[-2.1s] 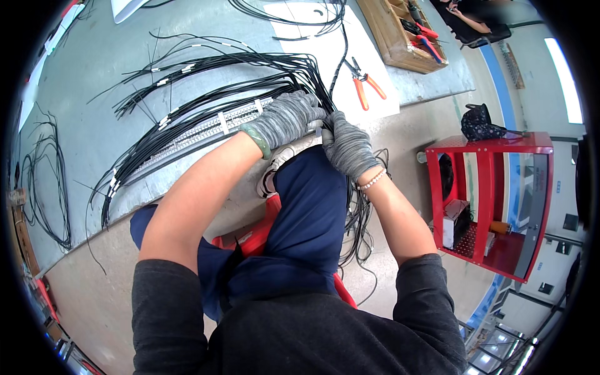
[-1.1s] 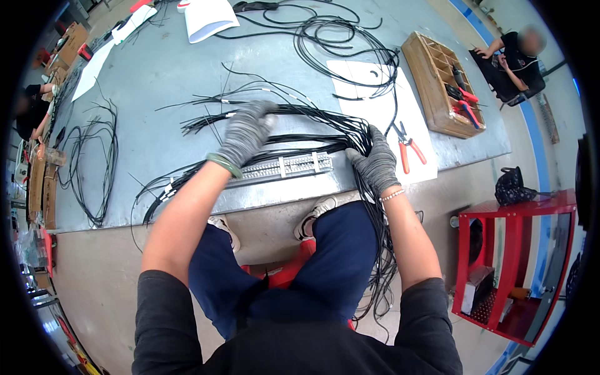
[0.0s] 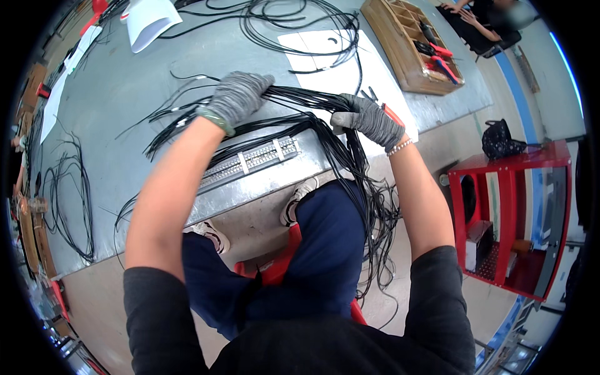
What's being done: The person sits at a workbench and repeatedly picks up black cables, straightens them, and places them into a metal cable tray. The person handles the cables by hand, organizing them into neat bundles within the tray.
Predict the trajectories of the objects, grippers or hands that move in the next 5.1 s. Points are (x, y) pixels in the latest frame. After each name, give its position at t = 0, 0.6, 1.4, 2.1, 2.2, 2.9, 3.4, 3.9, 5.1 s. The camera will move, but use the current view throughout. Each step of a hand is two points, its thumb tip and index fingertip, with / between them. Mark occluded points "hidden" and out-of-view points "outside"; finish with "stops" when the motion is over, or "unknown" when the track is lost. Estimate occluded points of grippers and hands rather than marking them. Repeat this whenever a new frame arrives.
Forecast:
bundle of black cables with white labels: (305, 97) (337, 103) (359, 86) (351, 89) (350, 89) (312, 93) (286, 94) (270, 101) (278, 89)
left hand: (264, 99)/(266, 83) (281, 95)/(280, 77) (295, 83)/(287, 72) (297, 91)/(279, 78) (295, 92)/(276, 81) (263, 99)/(248, 90) (223, 94)/(217, 76) (198, 108)/(191, 101) (208, 111)/(201, 108)
right hand: (332, 118)/(329, 114) (381, 149)/(385, 148) (377, 177)/(374, 176) (355, 147)/(357, 142) (357, 145)/(358, 139) (328, 127)/(335, 107) (326, 95)/(328, 92) (330, 94)/(327, 96) (355, 86)/(350, 91)

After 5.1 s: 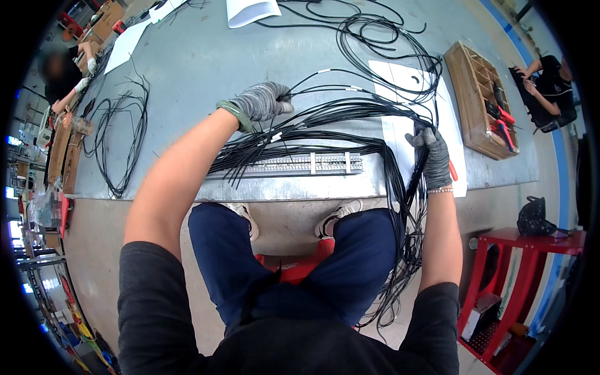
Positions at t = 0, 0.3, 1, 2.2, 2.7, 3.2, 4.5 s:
bundle of black cables with white labels: (361, 108) (361, 109) (373, 109) (374, 114) (372, 109) (363, 109) (378, 138)
left hand: (292, 106)/(285, 100) (291, 97)/(286, 94) (281, 94)/(277, 95) (271, 103)/(267, 101) (294, 83)/(289, 81) (289, 106)/(281, 89) (269, 164)/(267, 155)
right hand: (427, 127)/(420, 131) (425, 127)/(423, 135) (405, 134)/(415, 124) (406, 131)/(400, 130) (421, 133)/(411, 128) (421, 134)/(411, 130) (428, 126)/(406, 125)

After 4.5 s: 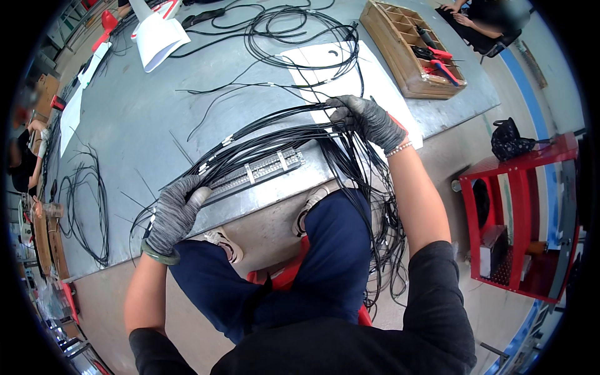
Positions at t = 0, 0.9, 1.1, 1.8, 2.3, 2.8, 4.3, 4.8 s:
bundle of black cables with white labels: (300, 127) (312, 132) (308, 135) (287, 139) (298, 143) (281, 145) (286, 121) (316, 176)
left hand: (208, 191)/(205, 182) (214, 208)/(211, 195) (216, 208)/(211, 196) (266, 85)/(246, 42) (207, 65)/(197, 52) (182, 59)/(176, 62) (178, 167)/(177, 151) (191, 238)/(184, 224)
right hand: (348, 95)/(329, 102) (331, 92)/(323, 89) (358, 78)/(344, 75) (329, 83)/(320, 90) (337, 109)/(333, 109) (303, 121)/(315, 124) (347, 154)/(343, 144) (380, 171)/(380, 168)

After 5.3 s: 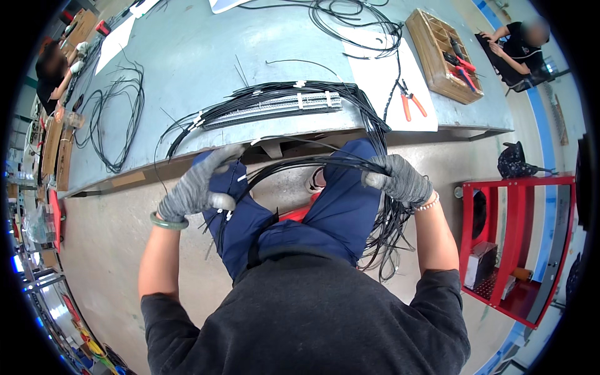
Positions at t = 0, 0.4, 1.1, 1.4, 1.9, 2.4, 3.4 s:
bundle of black cables with white labels: (323, 161) (342, 165) (296, 162) (285, 173) (304, 153) (301, 149) (302, 148)
left hand: (240, 211)/(238, 148) (320, 185)/(323, 161) (352, 165)/(344, 144) (354, 173)/(346, 142) (243, 181)/(254, 172) (243, 179)/(254, 176) (231, 192)/(237, 181)
right hand: (365, 182)/(365, 180) (367, 179)/(370, 178) (339, 130)/(343, 114) (353, 145)/(352, 123) (378, 126)/(373, 110) (378, 115)/(373, 105) (376, 115)/(371, 108)

